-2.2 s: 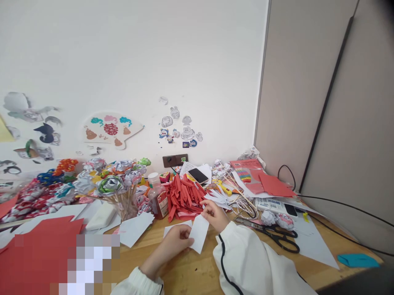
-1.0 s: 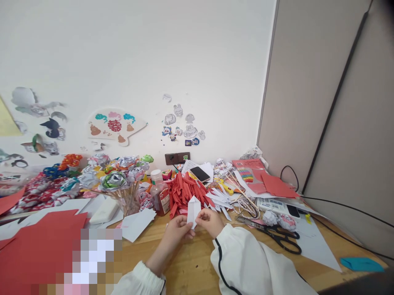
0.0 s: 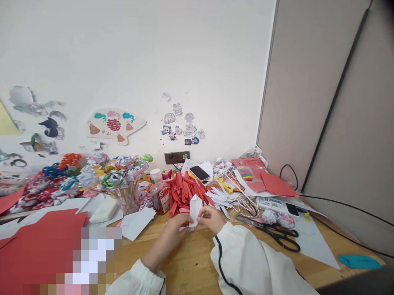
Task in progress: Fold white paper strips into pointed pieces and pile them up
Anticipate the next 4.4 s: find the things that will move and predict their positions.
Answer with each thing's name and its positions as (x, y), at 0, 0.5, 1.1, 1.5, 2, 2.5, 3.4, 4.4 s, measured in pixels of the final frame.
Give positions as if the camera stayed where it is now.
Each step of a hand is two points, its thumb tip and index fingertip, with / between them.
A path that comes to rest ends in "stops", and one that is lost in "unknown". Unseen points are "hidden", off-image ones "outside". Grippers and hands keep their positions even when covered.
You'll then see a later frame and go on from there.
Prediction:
white paper strip: (195, 210) (195, 212) (194, 210) (191, 210) (188, 213) (188, 213) (193, 220) (193, 219)
left hand: (192, 229)/(196, 223) (194, 227)/(194, 229) (196, 219)/(193, 221) (195, 220)/(191, 217) (196, 219)/(194, 208) (195, 218)/(192, 207) (188, 215)/(188, 214) (186, 215)/(187, 212)
right hand: (198, 219)/(199, 217) (197, 223)/(200, 221) (196, 219)/(197, 217) (194, 223)/(195, 216) (193, 223)/(194, 214) (192, 225)/(195, 208) (199, 217)/(198, 215) (201, 215)/(198, 210)

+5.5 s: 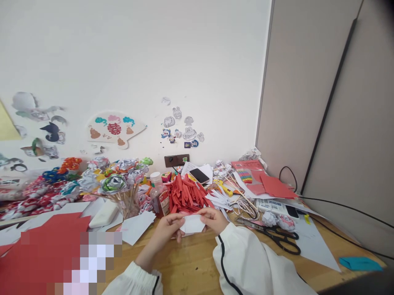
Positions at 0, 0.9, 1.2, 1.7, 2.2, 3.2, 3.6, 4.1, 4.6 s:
white paper strip: (193, 224) (194, 226) (193, 227) (194, 228) (194, 229) (197, 235) (196, 233) (195, 225) (196, 214)
left hand: (186, 219)/(189, 216) (187, 221)/(190, 220) (189, 223)/(190, 220) (192, 225)/(191, 223) (191, 226)/(191, 227) (195, 231)/(193, 236) (192, 227)/(194, 226) (188, 221)/(187, 219) (189, 221)/(187, 217)
right hand: (200, 218)/(196, 215) (200, 219)/(196, 219) (201, 222)/(197, 220) (199, 223)/(197, 223) (199, 225)/(197, 225) (200, 229)/(196, 228) (203, 225)/(199, 222) (206, 222)/(202, 214) (203, 212)/(209, 208)

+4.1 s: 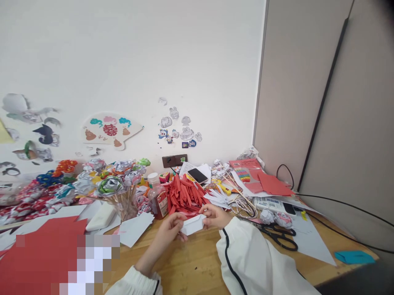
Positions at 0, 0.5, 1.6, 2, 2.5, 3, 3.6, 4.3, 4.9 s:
white paper strip: (193, 225) (194, 214) (191, 210) (191, 210) (191, 212) (193, 215) (192, 216) (192, 222) (190, 224)
left hand: (187, 221)/(185, 220) (187, 222)/(185, 217) (185, 219)/(185, 218) (186, 216)/(185, 217) (184, 214)/(176, 215) (192, 220)/(187, 217) (190, 220)/(185, 216) (191, 223)/(188, 221) (187, 219)/(186, 223)
right hand: (204, 222)/(201, 214) (201, 212)/(207, 208) (200, 213)/(200, 213) (200, 211)/(201, 212) (200, 211)/(205, 211) (193, 221)/(198, 210) (200, 211)/(196, 215) (196, 220)/(196, 217) (194, 228)/(192, 224)

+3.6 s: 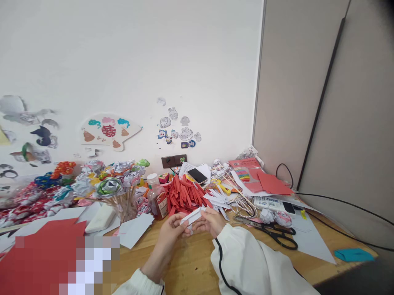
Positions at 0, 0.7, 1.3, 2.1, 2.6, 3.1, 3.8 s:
white paper strip: (192, 216) (192, 222) (190, 224) (191, 222) (189, 218) stops
left hand: (190, 220)/(185, 217) (191, 223)/(188, 221) (187, 219)/(187, 223) (186, 218)/(185, 224) (182, 215)/(180, 221) stops
right hand: (200, 211)/(196, 215) (196, 220)/(196, 218) (194, 228)/(192, 225) (194, 224)/(197, 225) (197, 221)/(197, 225) stops

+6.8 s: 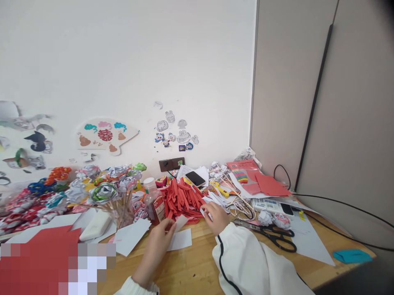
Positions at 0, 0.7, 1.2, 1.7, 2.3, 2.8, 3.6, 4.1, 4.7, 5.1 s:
white paper strip: (178, 225) (185, 236) (186, 241) (187, 241) (189, 240) (191, 228) (194, 224) (194, 237) (188, 238) (188, 243)
left hand: (177, 225)/(178, 228) (188, 228)/(188, 234) (193, 232)/(192, 235) (192, 231)/(191, 237) (193, 234)/(191, 239) (192, 237)/(189, 238) (195, 238)/(193, 236) (197, 249)/(197, 248) (194, 231)/(193, 233) (195, 232)/(193, 240)
right hand: (206, 213)/(200, 209) (194, 227)/(193, 227) (194, 222)/(194, 219) (194, 221)/(195, 222) (195, 220)/(197, 221) (201, 213)/(201, 215) (196, 217)/(199, 230) (200, 218)/(203, 230) (197, 219)/(195, 225) (193, 228)/(196, 228)

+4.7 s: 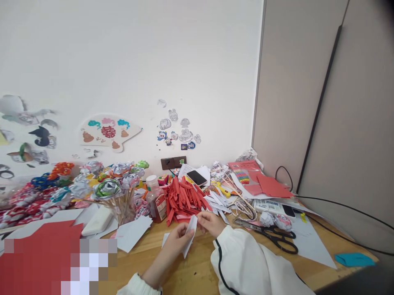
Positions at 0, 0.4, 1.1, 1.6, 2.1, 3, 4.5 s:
white paper strip: (190, 236) (190, 241) (188, 242) (188, 242) (192, 241) (197, 251) (189, 223)
left hand: (196, 229)/(195, 231) (196, 230)/(194, 238) (195, 231)/(195, 238) (192, 229)/(192, 235) (186, 221)/(193, 226) (194, 232)/(192, 237) (190, 228)/(191, 228)
right hand: (199, 218)/(197, 224) (194, 227)/(197, 227) (196, 224)/(197, 230) (193, 228)/(193, 230) (197, 224)/(190, 219) (195, 227)/(188, 227) (194, 232)/(192, 230)

